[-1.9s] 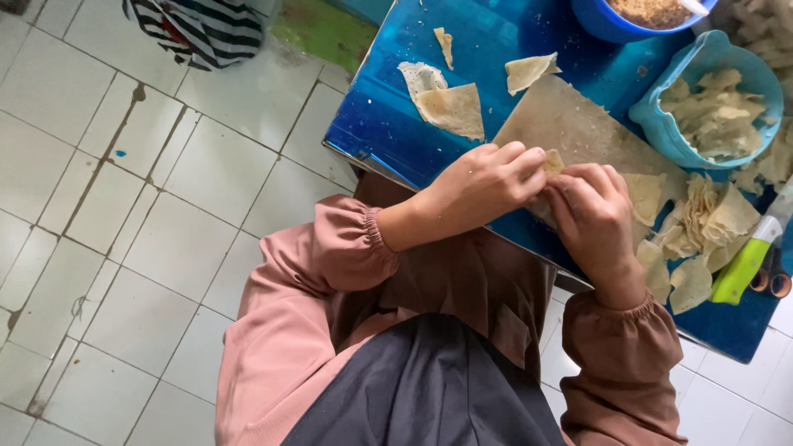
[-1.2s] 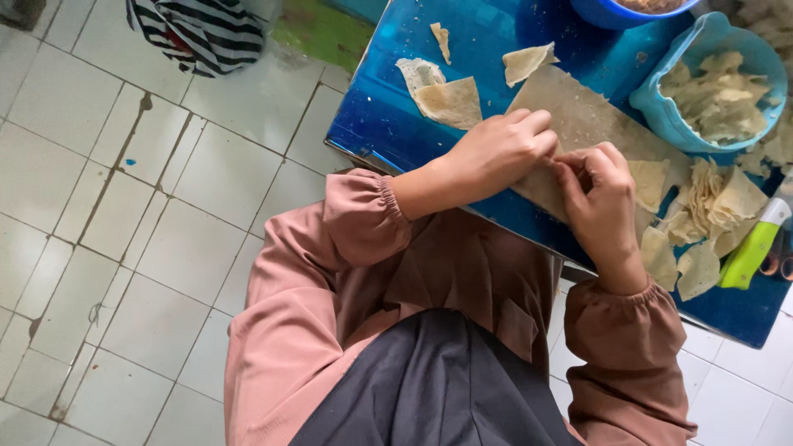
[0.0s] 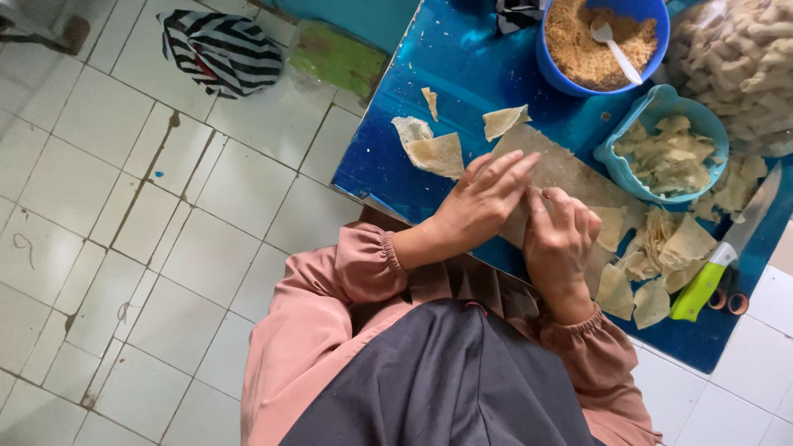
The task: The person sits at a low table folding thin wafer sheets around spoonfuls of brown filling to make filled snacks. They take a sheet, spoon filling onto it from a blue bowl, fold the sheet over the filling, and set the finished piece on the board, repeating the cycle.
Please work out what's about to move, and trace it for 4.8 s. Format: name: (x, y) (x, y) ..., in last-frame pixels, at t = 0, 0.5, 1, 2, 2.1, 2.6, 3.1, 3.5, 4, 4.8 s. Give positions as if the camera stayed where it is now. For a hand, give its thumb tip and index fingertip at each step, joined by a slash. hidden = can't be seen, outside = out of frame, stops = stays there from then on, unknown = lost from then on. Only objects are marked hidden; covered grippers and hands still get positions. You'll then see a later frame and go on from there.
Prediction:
small rolled wafer snack: (535, 192) (529, 161) hidden hidden hidden hidden hidden hidden hidden hidden
small stack of wafer sheets: hidden hidden hidden (627, 214) (579, 189) (482, 167) (509, 171) (512, 139) (520, 173) (500, 197)
triangular wafer sheet: hidden hidden hidden hidden hidden (574, 181) (542, 176) (535, 169) (533, 166) (529, 161)
left hand: (513, 198)/(525, 174) (460, 178)/(458, 140) (451, 175)/(449, 143) (591, 230)/(616, 182) (562, 186)/(588, 152) (476, 150)/(498, 146) (522, 182)/(519, 167) (536, 145)/(533, 132) (527, 180)/(544, 153) (520, 209)/(516, 190)
right hand: (533, 216)/(532, 192) (536, 170)/(540, 162) outside (648, 224)/(650, 209) (595, 215)/(596, 191) (591, 187)/(597, 176) (562, 186)/(572, 182) (551, 178)/(566, 171) (558, 183)/(553, 182) (546, 206)/(568, 192)

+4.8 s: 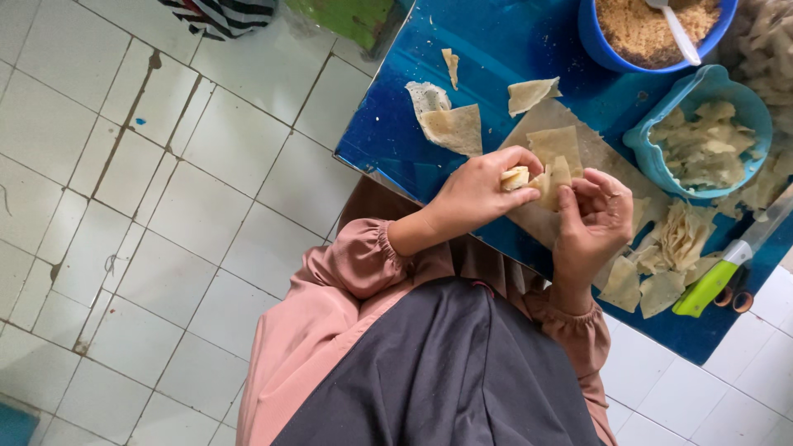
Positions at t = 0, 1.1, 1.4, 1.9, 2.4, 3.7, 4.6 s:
small stack of wafer sheets: (517, 178) (539, 196) (534, 207) (521, 199) (530, 134) (511, 189) (531, 178)
triangular wafer sheet: hidden hidden (596, 203) (573, 207) (543, 164) (548, 157) (548, 157)
left hand: (537, 193)/(534, 172) (541, 194)/(567, 172) (539, 196)/(561, 181) (527, 212)/(526, 191) (534, 150)/(530, 123) (525, 201)/(524, 187) (505, 150)/(550, 146)
right hand: (564, 189)/(590, 174) (546, 207)/(556, 199) (598, 207)/(612, 187) (572, 207)/(591, 195) (563, 167)/(572, 173) (559, 201)/(564, 196) (518, 187)/(532, 178)

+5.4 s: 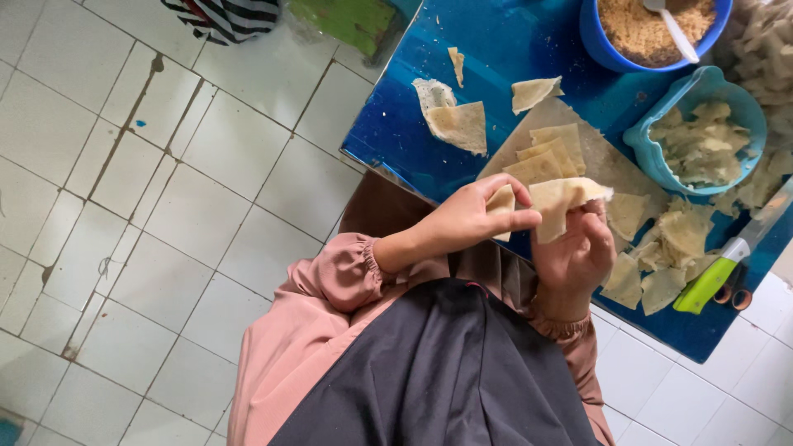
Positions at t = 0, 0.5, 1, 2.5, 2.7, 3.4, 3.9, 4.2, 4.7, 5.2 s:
small stack of wafer sheets: (501, 208) (494, 228) (526, 145) (526, 255) (571, 233) (526, 251) hidden hidden hidden hidden
triangular wafer sheet: (564, 201) (532, 239) (538, 181) (537, 187) stops
triangular wafer sheet: hidden hidden hidden (565, 266) (611, 292) (640, 232) stops
left hand: (532, 219)/(521, 203) (512, 231)/(514, 223) (531, 151)/(519, 142) (512, 254)/(537, 236) (563, 234)/(579, 221) (527, 249)/(525, 233) (519, 182)/(524, 164) (520, 185)/(516, 180) (524, 194)/(522, 189) (525, 201)/(523, 197)
right hand: (587, 223)/(582, 186) (553, 229)/(559, 231) (547, 178)/(562, 173) (579, 273)/(592, 256) (617, 300)/(641, 279) (545, 261)/(553, 253) (574, 197)/(599, 182) (652, 168)/(665, 168) (658, 169)/(665, 158) (662, 171)/(665, 154)

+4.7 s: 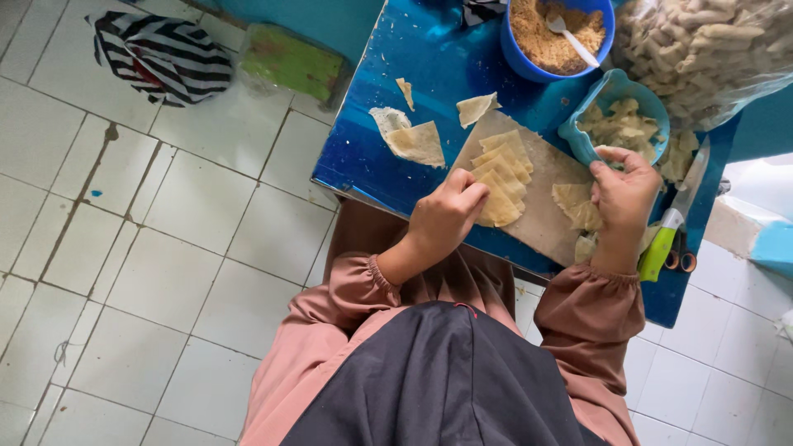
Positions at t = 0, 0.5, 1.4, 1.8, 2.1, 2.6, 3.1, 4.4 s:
left hand: (485, 199)/(482, 194) (487, 204)/(485, 202) (482, 199)/(479, 192) (471, 207)/(478, 197) (472, 206)/(478, 196) (477, 202)/(478, 196) (486, 198)/(476, 198) (483, 193)/(488, 180)
right hand: (594, 163)/(598, 152) (597, 164)/(597, 150) (524, 210)/(515, 191) (547, 210)/(499, 182) (546, 199)/(496, 175) (551, 195)/(521, 162) (528, 214)/(502, 185) (539, 184)/(508, 144)

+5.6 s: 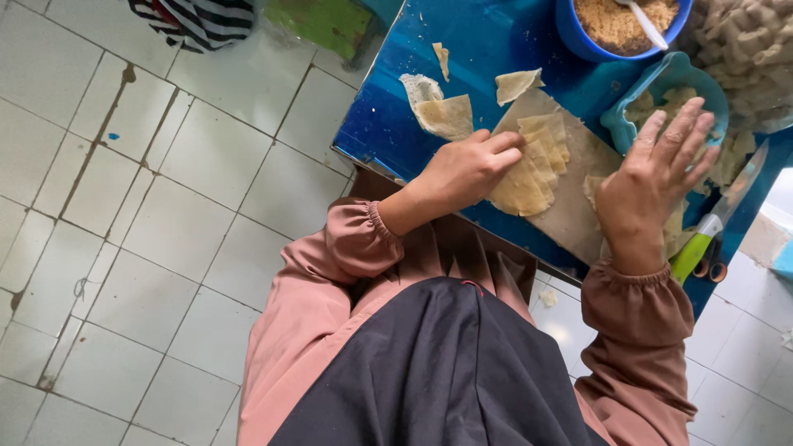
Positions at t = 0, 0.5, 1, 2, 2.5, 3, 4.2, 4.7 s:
blue bowl of brown filling: (622, 21) (622, 21) (622, 21) (622, 21) (622, 21) (622, 21) outside (630, 27)
white plastic spoon: (644, 21) (644, 21) hidden hidden hidden hidden outside (677, 46)
triangular wafer sheet: (520, 190) (512, 189) (510, 187) (540, 201) (557, 213) stops
left hand: (501, 170)/(513, 161) (511, 152)/(511, 149) (516, 145)/(508, 131) (538, 197)/(544, 195) (544, 210)/(541, 195) (536, 201)/(546, 188) (610, 4)/(564, 21) (605, 13)/(579, 56)
right hand: (637, 166)/(651, 125) (527, 218)/(528, 208) (519, 215)/(521, 205) (631, 184)/(638, 186) (612, 222)/(603, 185) (647, 205)/(653, 212) outside (756, 47)/(735, 41)

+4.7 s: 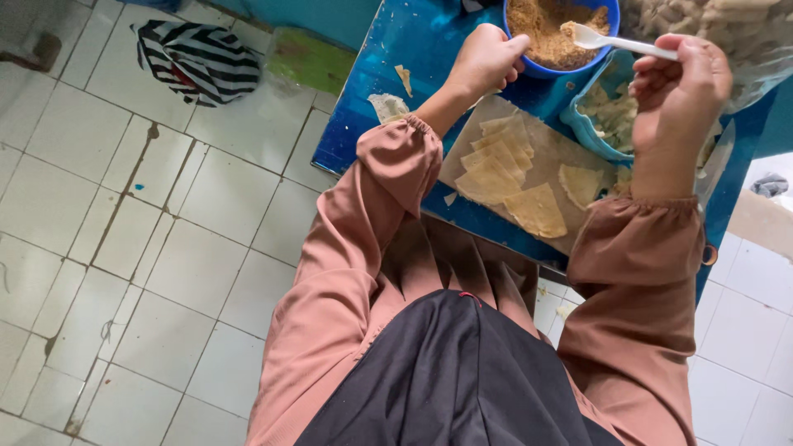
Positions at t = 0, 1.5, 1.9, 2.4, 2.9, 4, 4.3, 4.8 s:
blue bowl of brown filling: (560, 30) (552, 92) stops
white plastic spoon: (623, 45) (612, 93) (605, 93) hidden hidden hidden hidden hidden
left hand: (545, 23)/(532, 63) (529, 221)/(532, 209) (527, 224)/(534, 211) (519, 222)/(519, 216) (520, 226)/(543, 210) (516, 226)/(527, 218) (532, 216)/(531, 205) (520, 209)/(523, 203)
right hand: (694, 35)/(674, 33) (635, 122)/(623, 114) (588, 203)/(598, 211) (574, 228)/(576, 218) (548, 229)/(555, 226) (540, 234)/(546, 227) (548, 226)/(551, 225) (543, 219)/(552, 214)

